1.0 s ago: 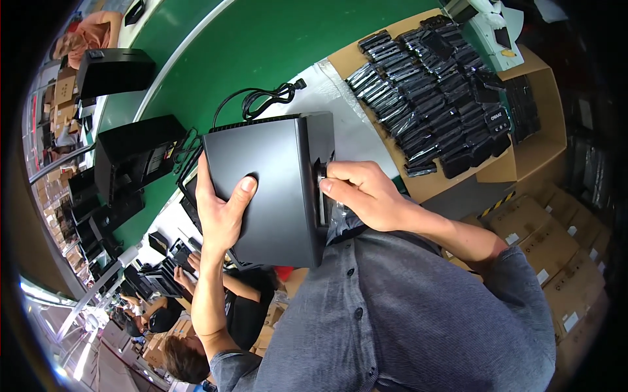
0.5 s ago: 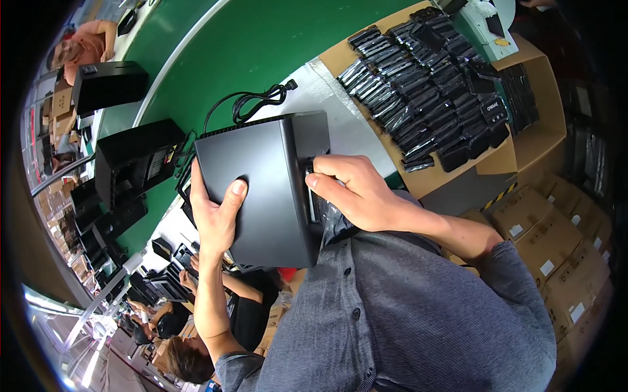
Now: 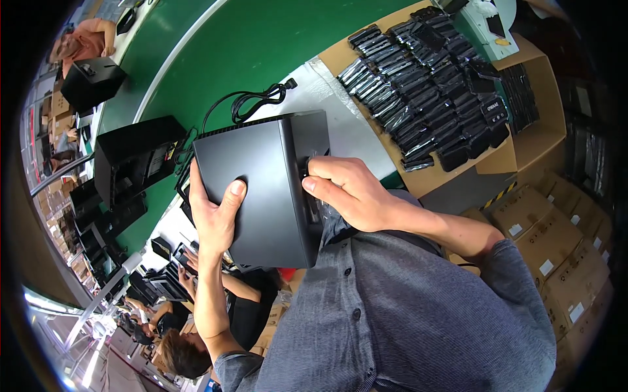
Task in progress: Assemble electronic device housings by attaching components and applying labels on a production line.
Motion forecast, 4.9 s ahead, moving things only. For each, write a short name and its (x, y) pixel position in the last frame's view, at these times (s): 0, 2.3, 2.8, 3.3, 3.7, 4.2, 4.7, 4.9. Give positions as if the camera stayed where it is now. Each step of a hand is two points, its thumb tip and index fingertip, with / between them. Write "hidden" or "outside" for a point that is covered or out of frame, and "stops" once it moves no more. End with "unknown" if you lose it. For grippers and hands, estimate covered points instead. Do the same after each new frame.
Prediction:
black device housing with power cord: (259, 188) (275, 181) stops
small black control panel: (310, 193) (390, 181) (389, 165) (367, 182) (366, 172) (402, 219) (405, 223) (410, 223)
clear plastic film: (333, 220) (402, 228) (429, 121) (414, 126) stops
left hand: (244, 179)/(219, 150) (363, 202)/(362, 172) (394, 166)/(394, 149) (354, 195)/(364, 174) (364, 184)/(358, 161) (379, 240)/(414, 209) (394, 221)/(403, 226) (398, 228)/(397, 214)
right hand: (305, 182)/(329, 186) (444, 215)/(443, 212) (435, 122)/(439, 134) (440, 134)/(435, 127) (439, 152)/(435, 145) (424, 217)/(406, 215) (421, 240)/(395, 205) (434, 208)/(399, 199)

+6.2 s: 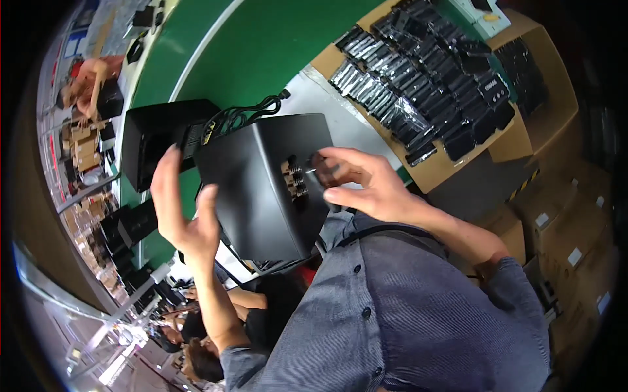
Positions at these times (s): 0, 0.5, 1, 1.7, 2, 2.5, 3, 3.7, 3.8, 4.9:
small black control panel: (322, 173) (299, 181) (302, 182) (303, 185) (300, 185) (300, 184) (295, 180) stops
clear plastic film: (408, 116) (408, 116) (408, 116) (408, 116) (408, 116) (408, 116) (408, 116) (409, 114) (411, 113) (390, 191)
left hand: (213, 179)/(177, 151) (220, 181)/(186, 153) (219, 182)/(195, 153) (219, 180)/(194, 150) (218, 180)/(193, 150) (220, 179)/(197, 147) (221, 180)/(199, 147) (211, 182)/(186, 159) (210, 186)/(183, 163) (380, 177)/(378, 180)
right hand: (330, 197)/(322, 157) (306, 205)/(305, 156) (303, 208)/(303, 164) (317, 219)/(300, 163) (312, 223)/(299, 162) (313, 218)/(298, 166) (302, 129)/(291, 85) (407, 121)/(419, 104) (411, 118)/(420, 108) (404, 175)/(397, 180)

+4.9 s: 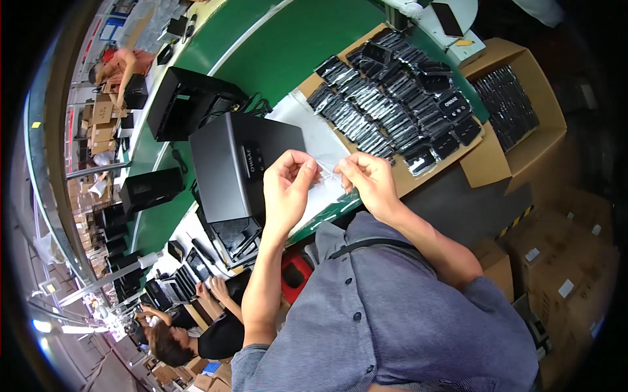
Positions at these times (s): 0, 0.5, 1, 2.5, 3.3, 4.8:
black device housing with power cord: (240, 165) (240, 165) (240, 165) (245, 164) outside outside
clear plastic film: (327, 176) (264, 162) (258, 157) (262, 155) hidden hidden
left hand: (316, 161)/(316, 166) (254, 147)/(250, 148) (245, 150)/(241, 147) (213, 165)/(218, 166) outside (141, 102)/(145, 70)
right hand: (342, 165)/(337, 171) (275, 155)/(276, 160) (261, 148)/(265, 152) (270, 159)/(278, 128) (293, 132)/(300, 114) (297, 81)/(271, 104)

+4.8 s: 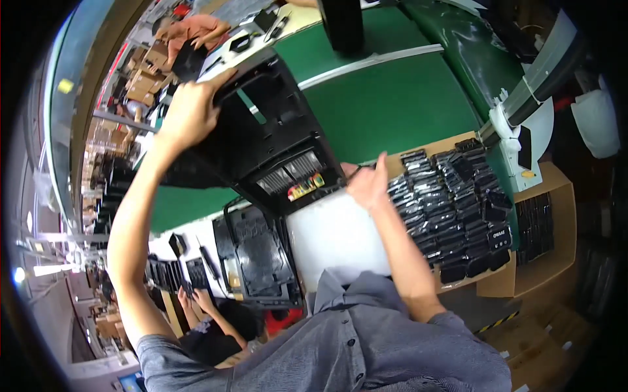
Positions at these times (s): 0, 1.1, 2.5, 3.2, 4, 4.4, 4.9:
black device housing with power cord: (265, 132) (338, 241) stops
black cover with patterned grille: (260, 253) (263, 240) (312, 225) (344, 235) (339, 238) (335, 239) (333, 238)
left hand: (215, 110)/(235, 72) (273, 290)/(267, 287) (295, 290)/(286, 271) (317, 267)/(305, 258) (314, 269)/(303, 258) (322, 278)/(302, 263) (302, 236)/(281, 217)
right hand: (378, 156)/(341, 165) (404, 258)/(408, 247) (342, 230)/(325, 230) (357, 227)/(369, 202) (351, 240)/(365, 212) (355, 248)/(370, 220) (344, 265)/(353, 238)

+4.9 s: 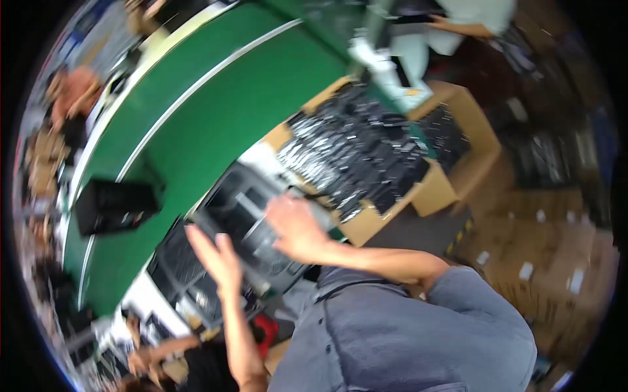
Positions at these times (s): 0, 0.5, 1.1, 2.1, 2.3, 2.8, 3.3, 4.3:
black device housing with power cord: (257, 225) (257, 225) (257, 225) (261, 241) (243, 236) (239, 231) (255, 235) (255, 235)
black cover with patterned grille: (257, 225) (264, 222) (265, 225) (281, 188) hidden hidden hidden hidden
small black control panel: hidden hidden hidden hidden hidden (341, 211) (353, 219) (331, 241)
small black control panel: hidden hidden hidden hidden hidden (347, 215) (361, 222) (345, 244)
left hand: (225, 234)/(197, 225) (227, 187)/(215, 175) (228, 187)/(214, 165) (258, 260)/(240, 264) (200, 240)/(200, 235) (190, 244)/(183, 241) (340, 234)/(337, 232) (320, 253)/(315, 245)
right hand: (278, 243)/(272, 211) (269, 280)/(250, 250) (291, 288)/(277, 265) (307, 256)/(293, 241) (327, 239)/(316, 232) (349, 209)/(345, 213) (357, 216)/(356, 221) (356, 237)/(346, 235)

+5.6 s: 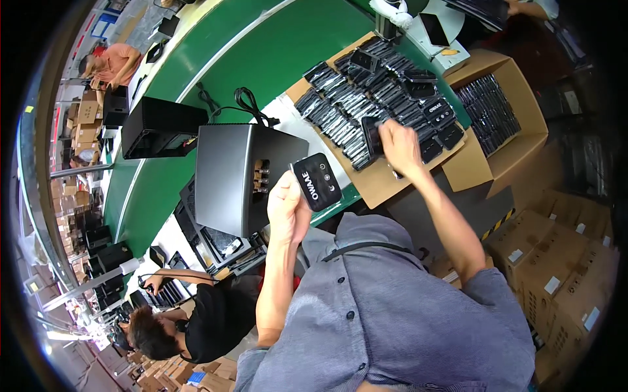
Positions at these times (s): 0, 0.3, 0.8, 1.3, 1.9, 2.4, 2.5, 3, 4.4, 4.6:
small black control panel: (316, 181) (315, 192) (323, 198) (316, 193) (324, 187) (317, 183) (311, 185) (283, 180) (268, 173) (268, 175)
small black control panel: (373, 136) (378, 122) (383, 127) stops
left hand: (295, 180)/(307, 172) (292, 195)/(306, 168) (300, 193)/(317, 183) (296, 186)/(305, 187) (320, 191)/(317, 195) (276, 191)/(273, 172) (215, 175)/(203, 164) (201, 176)/(209, 182) (214, 167)/(207, 149) (214, 167)/(208, 149)
right hand: (381, 127)/(386, 133) (377, 128)/(381, 123) (345, 178)/(347, 178) (333, 194)/(338, 197) (339, 193)/(335, 193) (321, 184)/(324, 190) (314, 181)/(318, 189) (280, 178)/(289, 186) (267, 189)/(280, 190) (273, 199)/(285, 199)

